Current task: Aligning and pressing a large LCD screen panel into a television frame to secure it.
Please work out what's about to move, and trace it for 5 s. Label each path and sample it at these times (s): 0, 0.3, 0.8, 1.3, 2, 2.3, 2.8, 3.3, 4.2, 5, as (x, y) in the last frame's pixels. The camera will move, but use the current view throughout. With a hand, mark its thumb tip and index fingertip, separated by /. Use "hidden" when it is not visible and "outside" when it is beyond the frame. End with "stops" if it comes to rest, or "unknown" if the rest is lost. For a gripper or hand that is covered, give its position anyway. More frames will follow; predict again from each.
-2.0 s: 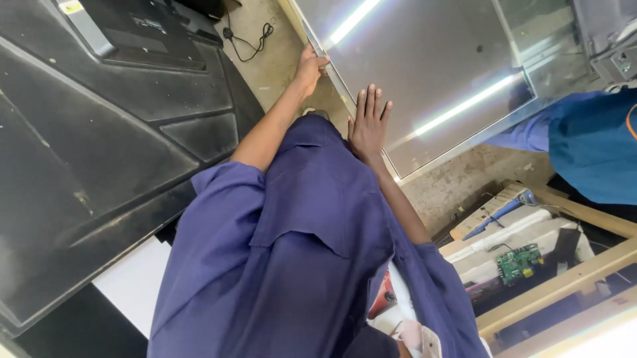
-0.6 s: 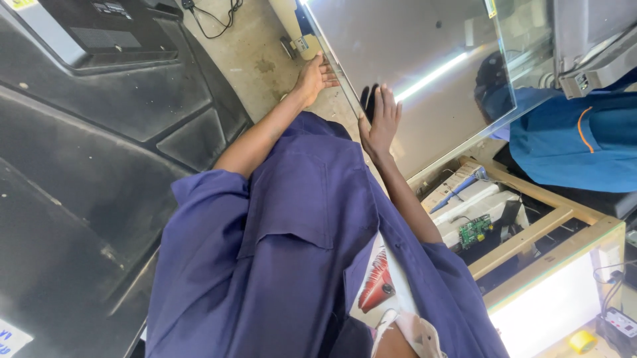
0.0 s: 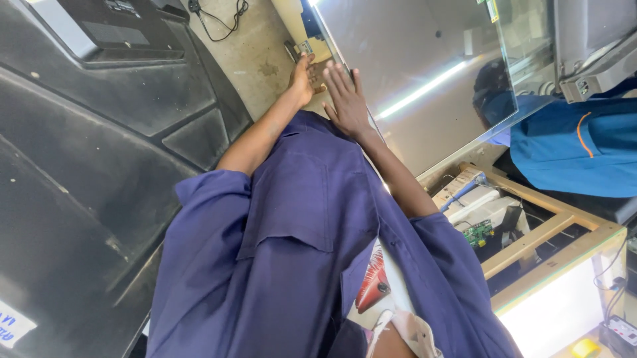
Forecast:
large dark LCD screen panel: (418, 65) (418, 65) (413, 61) (418, 50) (424, 53) (425, 70) (430, 77) stops
left hand: (303, 51)/(316, 55) (317, 68)/(317, 66) (343, 56)/(345, 68) (341, 67)/(335, 62) (336, 60)/(339, 61) (343, 67)/(337, 60) (343, 63)/(339, 71) (348, 63)/(342, 64) (346, 68)/(340, 68) (351, 85)/(333, 61)
right hand: (319, 100)/(323, 70) (310, 114)/(309, 83) (358, 123)/(380, 100) stops

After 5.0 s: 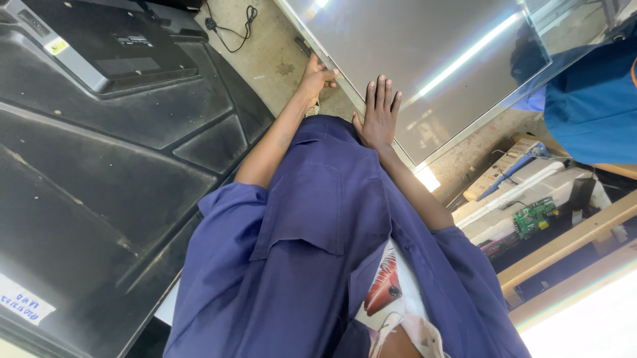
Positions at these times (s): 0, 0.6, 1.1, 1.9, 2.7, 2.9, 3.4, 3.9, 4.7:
left hand: (339, 70)/(321, 49) (332, 57)/(327, 49) (331, 55)/(328, 47) (336, 63)/(331, 48) (328, 51)/(331, 51) (332, 58)/(328, 56) (316, 62)/(328, 65) (310, 63)/(309, 66) (340, 68)/(337, 63)
right hand: (353, 111)/(371, 80) (355, 110)/(371, 79) (353, 110)/(371, 80) (353, 110)/(371, 80) (354, 111)/(371, 79) (353, 109)/(370, 79) (326, 84)/(347, 53) (312, 95)/(305, 66) (398, 113)/(420, 93)

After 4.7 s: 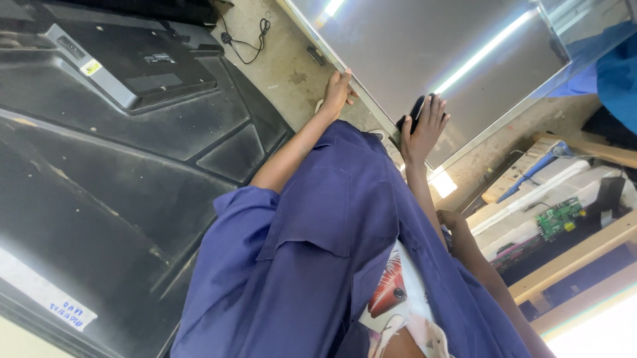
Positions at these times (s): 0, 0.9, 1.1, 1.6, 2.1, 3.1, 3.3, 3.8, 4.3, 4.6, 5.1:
large dark LCD screen panel: (428, 50) (426, 78) (427, 79) (426, 80) (431, 77) (431, 74) (432, 75) stops
right hand: (406, 115)/(428, 95) (444, 140)/(467, 152) (443, 141)/(466, 152) (442, 220)/(431, 221) (448, 139)/(471, 151) stops

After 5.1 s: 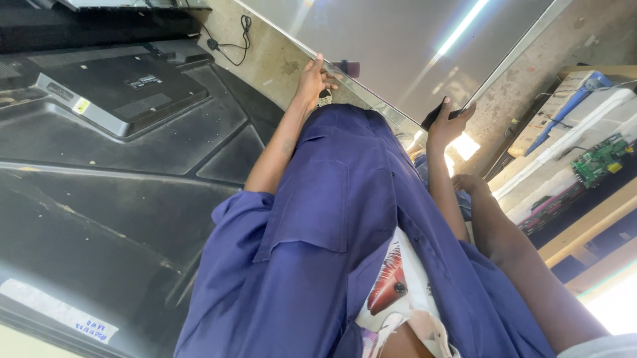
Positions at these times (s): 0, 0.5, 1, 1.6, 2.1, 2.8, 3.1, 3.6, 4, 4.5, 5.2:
large dark LCD screen panel: (408, 40) (405, 38) (404, 35) (406, 36) (407, 38) (408, 42) (402, 37) (402, 37) (402, 37) (402, 37) outside
left hand: (322, 54)/(326, 57) (321, 56)/(324, 64) (324, 55)/(326, 60) (332, 61)/(326, 57) (331, 62)/(327, 61) (324, 74)/(324, 72) (300, 65)/(314, 64) (290, 61)/(312, 56) (312, 63)/(311, 61) (285, 42)/(293, 62) (329, 13)/outside
right hand: (450, 97)/(478, 102) (449, 97)/(477, 103) (448, 96)/(476, 102) (449, 95)/(476, 101) (447, 95)/(475, 102) (446, 99)/(473, 105) (399, 85)/(432, 59) (317, 101)/(328, 64) (318, 107)/(306, 82) (435, 94)/(473, 91) (395, 80)/(427, 70)

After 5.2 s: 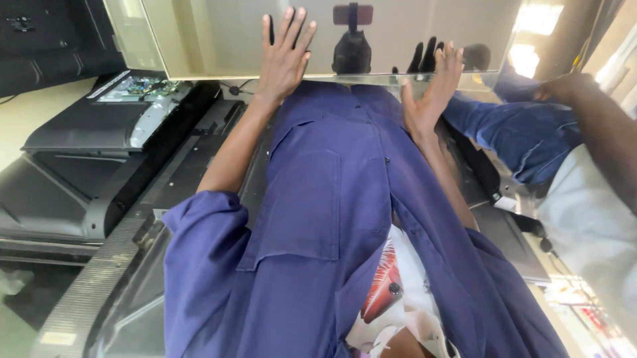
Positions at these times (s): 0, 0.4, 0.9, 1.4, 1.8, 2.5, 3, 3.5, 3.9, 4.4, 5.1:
large dark LCD screen panel: (333, 35) (252, 14) (243, 17) (238, 8) (239, 9) (239, 9) (238, 10) (241, 8) (241, 8) outside outside
left hand: (310, 50)/(315, 22) (301, 49)/(306, 18) (299, 52)/(305, 19) (299, 53)/(306, 20) (297, 52)/(304, 20) (297, 52)/(304, 20) (295, 50)/(303, 19) (296, 50)/(303, 18) (295, 51)/(303, 18) (294, 45)/(304, 12) (297, 52)/(306, 20)
right hand: (409, 77)/(440, 51) (316, 66)/(359, 37) (314, 71)/(358, 40) (313, 71)/(355, 39) (312, 70)/(356, 39) (320, 68)/(357, 40) (316, 68)/(357, 41) (312, 67)/(356, 39) (315, 65)/(355, 39) (319, 64)/(358, 29) (325, 68)/(357, 37)

